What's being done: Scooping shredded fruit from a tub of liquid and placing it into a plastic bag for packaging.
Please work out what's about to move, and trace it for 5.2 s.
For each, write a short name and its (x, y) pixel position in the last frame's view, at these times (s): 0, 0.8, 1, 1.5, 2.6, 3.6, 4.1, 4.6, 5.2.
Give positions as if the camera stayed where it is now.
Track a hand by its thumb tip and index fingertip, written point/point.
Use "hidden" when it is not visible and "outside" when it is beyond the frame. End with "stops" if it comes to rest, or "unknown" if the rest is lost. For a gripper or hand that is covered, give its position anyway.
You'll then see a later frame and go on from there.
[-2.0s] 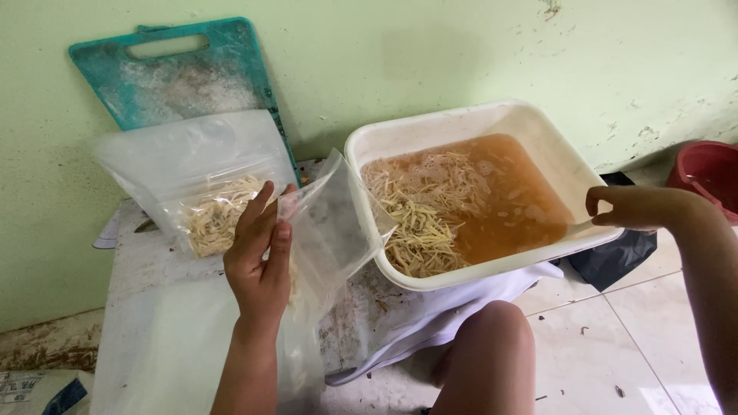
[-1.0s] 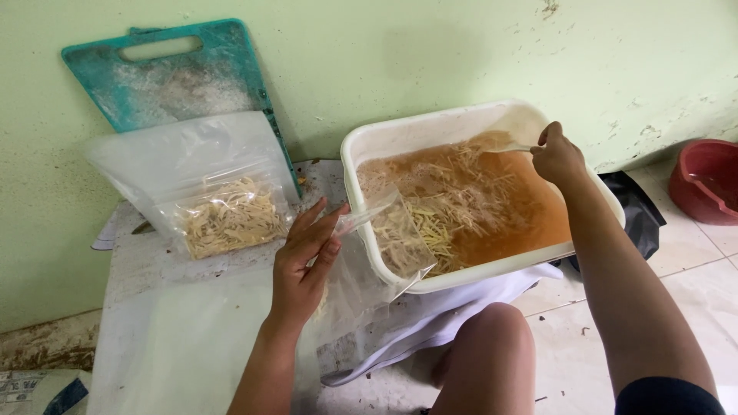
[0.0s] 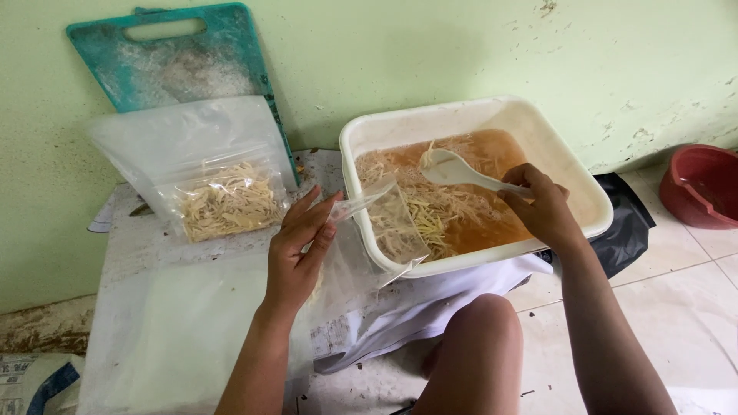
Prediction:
white plastic spoon: (464, 174) (452, 196) (453, 193) (480, 186) (353, 224) (550, 218) (506, 167) (500, 138) (529, 140)
clear plastic zip bag: (360, 249) (358, 250) (359, 251) (363, 255) (338, 248) (365, 239) stops
left hand: (332, 226)/(342, 197) (332, 229)/(342, 201) (333, 229)/(343, 202) (347, 228)/(353, 215) (320, 219)/(321, 195) (339, 214)/(346, 197) (331, 214)/(346, 195) (326, 214)/(341, 196) (331, 221)/(340, 204)
right hand: (503, 196)/(504, 182) (495, 213)/(490, 199) (497, 212)/(494, 197) (565, 190)/(557, 161) (402, 213)/(396, 210) (574, 188)/(575, 194) (524, 165)/(529, 166) (527, 142)/(530, 143) (559, 151)/(562, 152)

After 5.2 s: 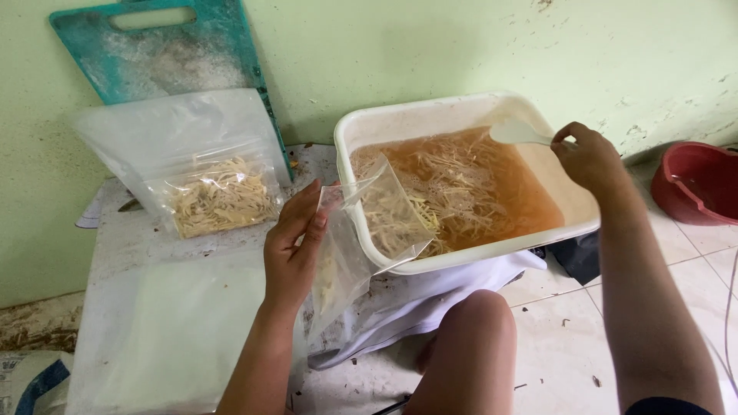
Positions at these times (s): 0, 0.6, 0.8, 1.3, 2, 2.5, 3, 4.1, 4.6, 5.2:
white plastic spoon: (526, 135) (563, 215) (526, 199) (494, 149) (522, 142) (539, 225) (471, 177) (447, 153) (557, 216) (502, 172)
clear plastic zip bag: (360, 240) (355, 249) (353, 248) (345, 254) (343, 251) (344, 253) (346, 255) (341, 257) stops
left hand: (327, 218)/(337, 201) (321, 228)/(333, 209) (318, 227)/(328, 208) (307, 227)/(323, 206) (306, 234)/(319, 216) (308, 237)/(321, 219) (304, 232)/(323, 211) (297, 237)/(316, 217) (300, 242)/(312, 220) (292, 239)/(310, 217)
right hand: (556, 146)/(558, 147) (578, 196)/(577, 203) (551, 189)/(552, 190) (516, 149)/(515, 146) (559, 144)/(562, 142) (559, 207)/(556, 215) (495, 171)/(496, 174) (484, 163)/(480, 164) (581, 198)/(578, 205) (528, 172)/(525, 169)

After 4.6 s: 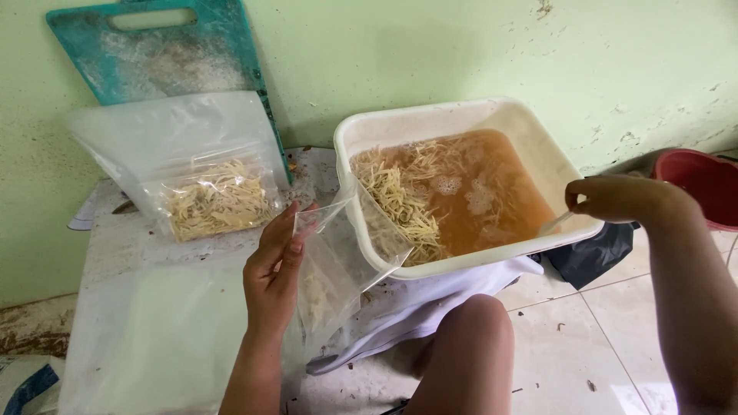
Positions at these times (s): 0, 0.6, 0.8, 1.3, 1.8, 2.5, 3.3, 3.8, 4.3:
white plastic spoon: (556, 222) (502, 177) (493, 169) (496, 140) (474, 170) (468, 166) (478, 160) (472, 164) (472, 163)
clear plastic zip bag: (341, 259) (341, 259) (343, 260) (343, 259) (346, 251) (353, 236) (362, 234) (358, 232) (357, 230)
left hand: (303, 244)/(316, 223) (296, 241)/(314, 220) (299, 241)/(317, 219) (301, 240)/(319, 219) (310, 225)/(322, 206) (336, 207)/(343, 190) (346, 205)/(356, 186) (343, 203)/(352, 184) (339, 203)/(349, 183)
right hand: (580, 205)/(577, 211) (527, 178)/(524, 175) (506, 173)/(508, 169) (519, 159)/(518, 155) (499, 186)/(498, 182) (493, 190)/(494, 186) (498, 187)/(498, 181) stops

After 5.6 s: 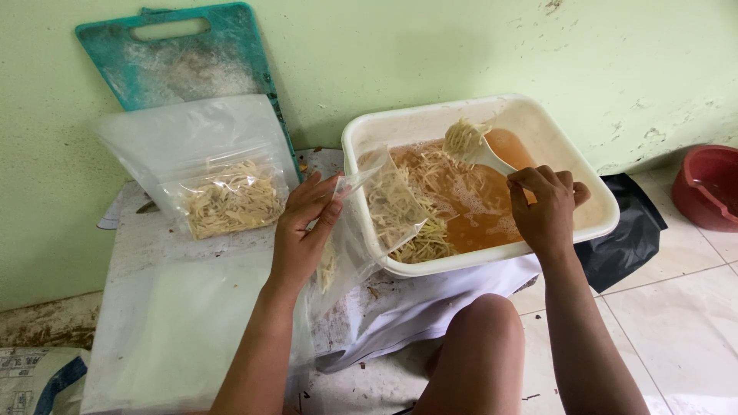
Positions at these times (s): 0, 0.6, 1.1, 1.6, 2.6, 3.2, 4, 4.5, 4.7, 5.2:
white plastic spoon: (489, 158) (479, 174) (484, 154) (469, 163) (329, 244) (330, 254) (587, 209) (550, 212) (520, 196) (499, 157)
clear plastic zip bag: (361, 228) (360, 228) (358, 231) (355, 245) (321, 268) (335, 254) (362, 241) (369, 232) (370, 233) (360, 250)
left hand: (339, 204)/(349, 186) (337, 204)/(348, 187) (340, 211)/(345, 200) (339, 214)/(346, 205) (312, 214)/(321, 193) (313, 215)/(320, 195) (330, 217)/(341, 202) (331, 214)/(341, 195) (328, 216)/(336, 197) (318, 225)/(331, 205)
right hand: (514, 186)/(509, 179) (503, 194)/(501, 190) (516, 178)/(514, 171) (531, 169)/(518, 156) (356, 221)/(362, 229) (362, 223)/(353, 227) (599, 185)/(598, 194) (578, 196)/(575, 202) (553, 200)/(542, 198) (514, 162)/(514, 156)

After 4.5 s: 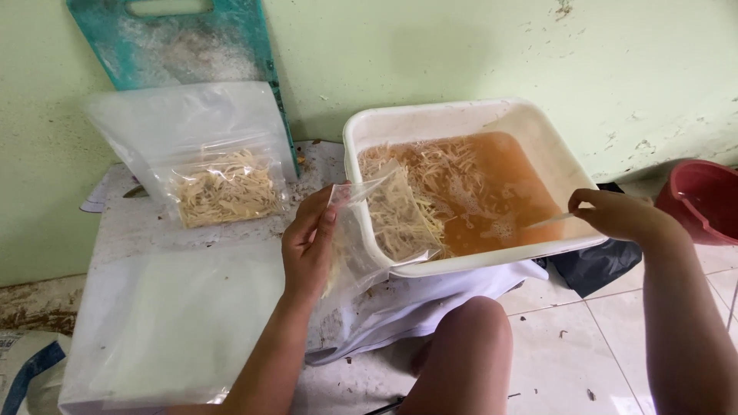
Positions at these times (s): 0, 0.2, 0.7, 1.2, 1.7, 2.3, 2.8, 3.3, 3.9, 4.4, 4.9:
white plastic spoon: (549, 220) (520, 203) (500, 162) (505, 142) (514, 117) (495, 168) (491, 163) (493, 164) (493, 165) (492, 166) (487, 174)
clear plastic zip bag: (374, 234) (374, 234) (363, 252) (357, 251) stops
left hand: (336, 213)/(346, 194) (332, 215)/(341, 195) (321, 224)/(336, 204) (313, 221)/(326, 200) (309, 222)/(321, 201) stops
right hand: (578, 207)/(574, 212) (552, 209)/(541, 206) (514, 168)/(515, 162) (522, 158)/(520, 151) (538, 151)/(535, 137) (519, 202)/(515, 192) (520, 199)/(517, 188) (522, 200)/(521, 188) (523, 200)/(523, 188) (521, 201)/(523, 189) (516, 206)/(517, 193)

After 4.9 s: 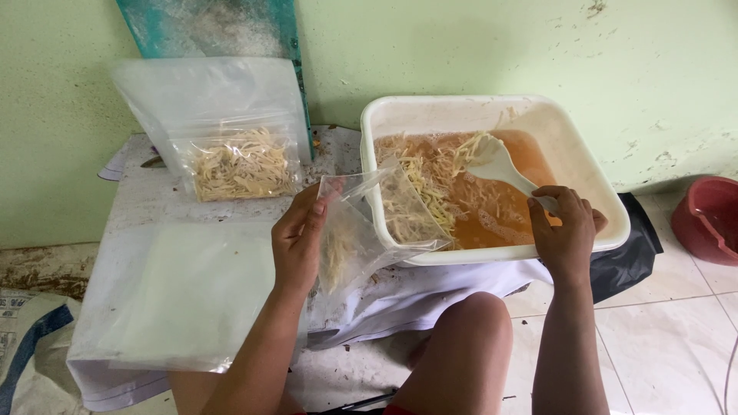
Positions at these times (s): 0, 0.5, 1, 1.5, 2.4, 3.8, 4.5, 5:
white plastic spoon: (505, 171) (492, 181) (491, 182) (563, 122) (385, 209) (351, 237) (335, 260) (345, 264)
clear plastic zip bag: (371, 231) (367, 230) (367, 230) (372, 231) (366, 242) (353, 253) (351, 273) (351, 275)
left hand: (323, 202)/(338, 183) (318, 202)/(333, 179) (321, 201)/(334, 179) (330, 200)/(345, 183) (335, 200)/(341, 174) (325, 208)/(335, 177) (330, 209)/(343, 186) (329, 217)/(345, 196)
right hand: (532, 205)/(534, 192) (526, 214)/(528, 204) (527, 214)/(527, 203) (611, 174)/(635, 145) (415, 209)/(417, 199) (408, 235)/(380, 221) (353, 261)/(364, 264) (378, 268)/(375, 265)

